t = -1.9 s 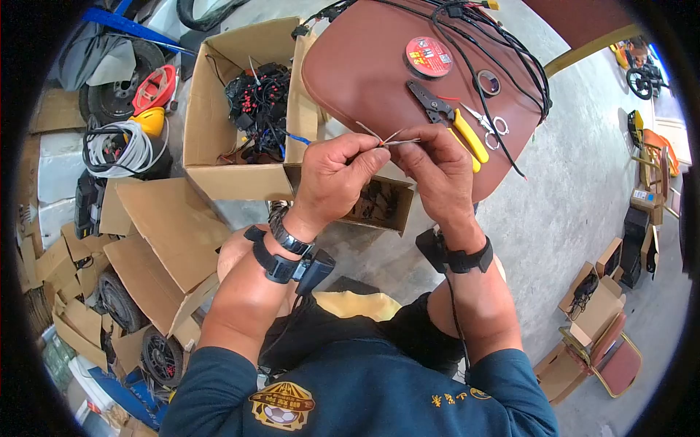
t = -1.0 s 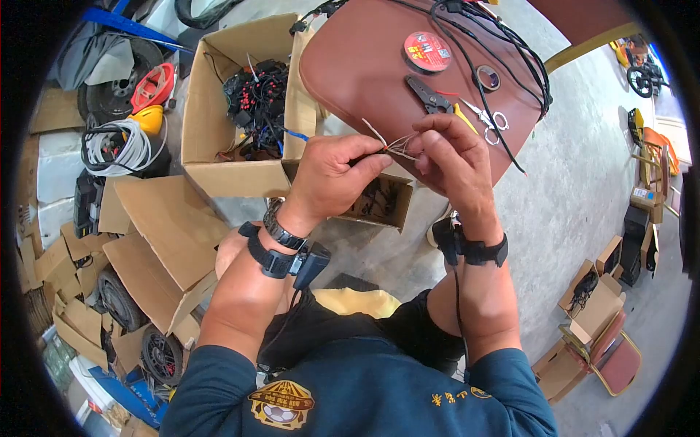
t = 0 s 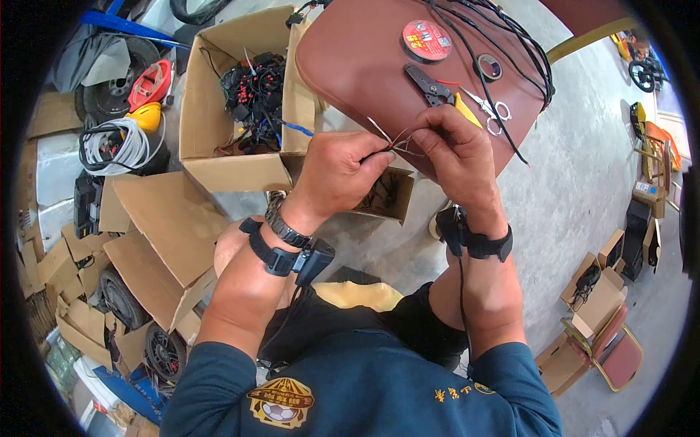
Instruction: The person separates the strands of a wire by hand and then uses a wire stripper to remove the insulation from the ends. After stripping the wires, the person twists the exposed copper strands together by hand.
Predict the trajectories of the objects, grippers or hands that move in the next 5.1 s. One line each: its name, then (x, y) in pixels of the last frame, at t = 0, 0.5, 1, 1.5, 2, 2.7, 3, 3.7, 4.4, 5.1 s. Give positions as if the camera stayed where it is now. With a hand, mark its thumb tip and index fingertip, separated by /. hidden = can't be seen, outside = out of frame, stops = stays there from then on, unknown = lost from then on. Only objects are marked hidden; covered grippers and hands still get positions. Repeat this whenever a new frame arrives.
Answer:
short black cable with stripped wire ends: (388, 147) (386, 141) (388, 144) (383, 139) (371, 125) (364, 124) (369, 129) (377, 132) (385, 142) (393, 145)
left hand: (388, 156)/(386, 150) (388, 152)/(385, 144) (390, 154)/(388, 147) (388, 150)/(385, 144) (376, 136)/(375, 131) (374, 132)/(366, 128) (380, 138)/(369, 134) (384, 140)/(381, 136) (389, 148)/(386, 135) (393, 152)/(394, 137)
right hand: (418, 134)/(416, 130) (412, 137)/(411, 129) (416, 134)/(408, 139) (416, 133)/(411, 140) (411, 129)/(404, 132) (400, 132)/(397, 125) (402, 135)/(402, 124) (407, 137)/(410, 131) (419, 139)/(415, 135) (420, 137)/(418, 133)

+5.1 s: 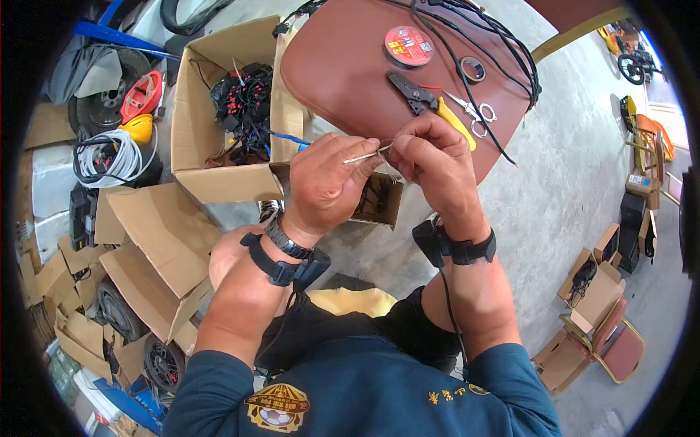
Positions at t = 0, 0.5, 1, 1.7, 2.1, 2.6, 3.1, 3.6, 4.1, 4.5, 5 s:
short black cable with stripped wire ends: (375, 153) (362, 140) (364, 136) (366, 140) (364, 141) (367, 144) (359, 135) (365, 148) (379, 154) (385, 157) (376, 149)
left hand: (375, 159)/(375, 145) (366, 149)/(366, 146) (359, 141)/(365, 145) (362, 147)/(367, 149) (363, 148)/(365, 152) (367, 150)/(369, 156) (359, 141)/(365, 148) (367, 153)/(363, 143) (379, 158)/(379, 146) (383, 164)/(385, 150) (377, 159)/(379, 147)
right hand: (401, 143)/(399, 140) (389, 143)/(383, 137) (384, 140)/(383, 133) (390, 145)/(389, 141) (389, 147)/(385, 137) (388, 149)/(385, 145) (386, 142)/(386, 133) (392, 146)/(386, 142) (400, 151)/(393, 148) (403, 154)/(396, 151) (397, 149)/(391, 143)

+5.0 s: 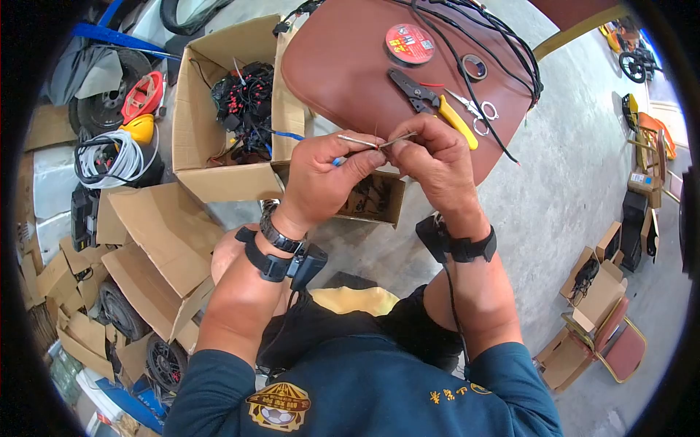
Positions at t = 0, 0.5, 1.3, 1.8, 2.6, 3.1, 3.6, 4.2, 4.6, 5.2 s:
short black cable with stripped wire ends: (377, 147) (370, 144) (375, 148) (373, 141) (373, 141) (386, 158) (370, 149) (358, 137) stops
left hand: (379, 158)/(381, 145) (373, 155)/(375, 144) (373, 153)/(375, 139) (372, 147)/(370, 136) (374, 149)/(371, 139) (382, 166)/(385, 153) (367, 157)/(369, 154) (350, 139)/(361, 150) (348, 135)/(358, 145) (352, 137)/(360, 144)
right hand: (399, 147)/(392, 141) (394, 143)/(386, 140) (395, 138)/(387, 139) (390, 139)/(382, 136) (402, 133)/(398, 131) (415, 141)/(411, 146) (409, 146)/(396, 138) (385, 138)/(380, 129) stops

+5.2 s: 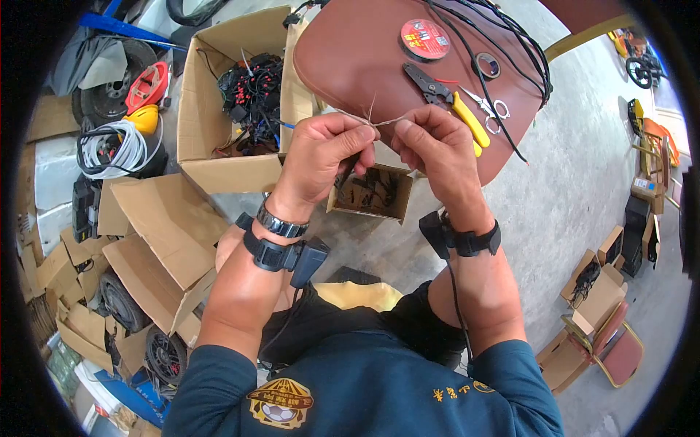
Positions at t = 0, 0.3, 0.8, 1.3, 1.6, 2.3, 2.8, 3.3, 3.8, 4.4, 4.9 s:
short black cable with stripped wire ends: (372, 126) (374, 128) (380, 133) (377, 130) (382, 136) (384, 145) (383, 147) (387, 153) (387, 154) (390, 158) (390, 165)
left hand: (368, 130)/(376, 137) (373, 133)/(379, 139) (379, 138)/(382, 145) (377, 137)/(379, 140) (381, 143)/(382, 147) (384, 152)/(381, 152) (383, 157)/(381, 153) (384, 160)/(382, 156) (385, 162)/(383, 158) (387, 163)/(382, 159) (378, 167)/(374, 162)
right hand: (400, 128)/(397, 127) (403, 125)/(398, 129) (410, 124)/(403, 128) (407, 130)/(404, 113) (404, 141)/(397, 133) (403, 149)/(402, 140) (407, 156)/(403, 146) (408, 161)/(406, 150) (408, 163)/(404, 150) (406, 167)/(408, 158) (408, 176)/(408, 167)

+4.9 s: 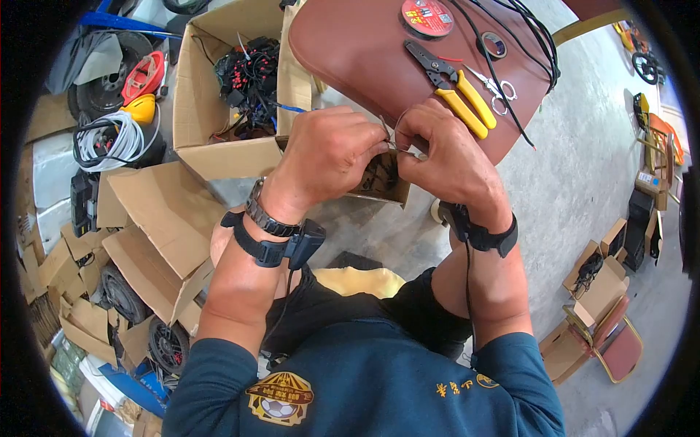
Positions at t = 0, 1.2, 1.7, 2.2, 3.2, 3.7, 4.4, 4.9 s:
short black cable with stripped wire ends: (390, 144) (360, 102) (365, 104) (362, 95) (381, 109) (369, 106) (379, 114) (386, 110)
left hand: (378, 146)/(374, 141) (359, 112)/(351, 106) (369, 111)/(361, 103) (363, 109)/(361, 99) (381, 123)/(379, 113) (371, 116)/(372, 111) (376, 123)/(378, 122) (386, 127)/(388, 115)
right hand: (410, 156)/(410, 147) (402, 112)/(398, 113) (395, 103)/(390, 110) (383, 113)/(383, 117) (409, 98)/(402, 98) (473, 72)/(463, 69) (396, 118)/(392, 112) (407, 102)/(397, 102)

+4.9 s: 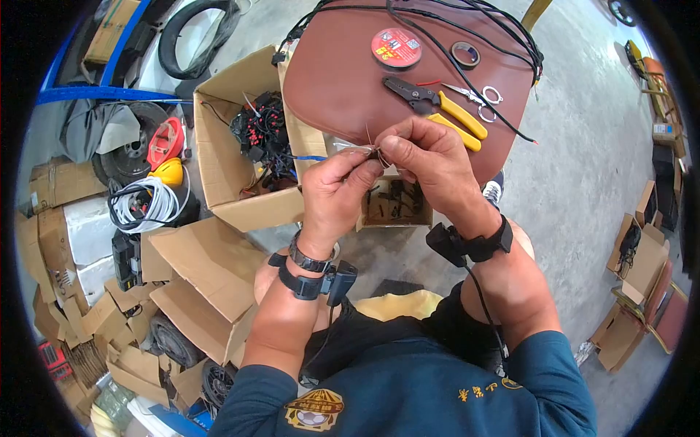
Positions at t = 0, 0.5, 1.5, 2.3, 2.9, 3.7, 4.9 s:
short black cable with stripped wire ends: (373, 153) (378, 163) (373, 152) (367, 150) (365, 155) (353, 154) (374, 181)
left hand: (378, 167)/(378, 155) (384, 167)/(380, 157) (372, 163)/(372, 153) (367, 162)/(366, 148) (365, 166)/(363, 150) (348, 163)/(351, 152) (367, 184)/(371, 180)
right hand: (386, 143)/(380, 145) (384, 150)/(386, 153) (386, 154)/(379, 151) (383, 152)/(380, 151) (378, 154)/(379, 166) (380, 145)/(368, 132) (403, 157)/(381, 138)

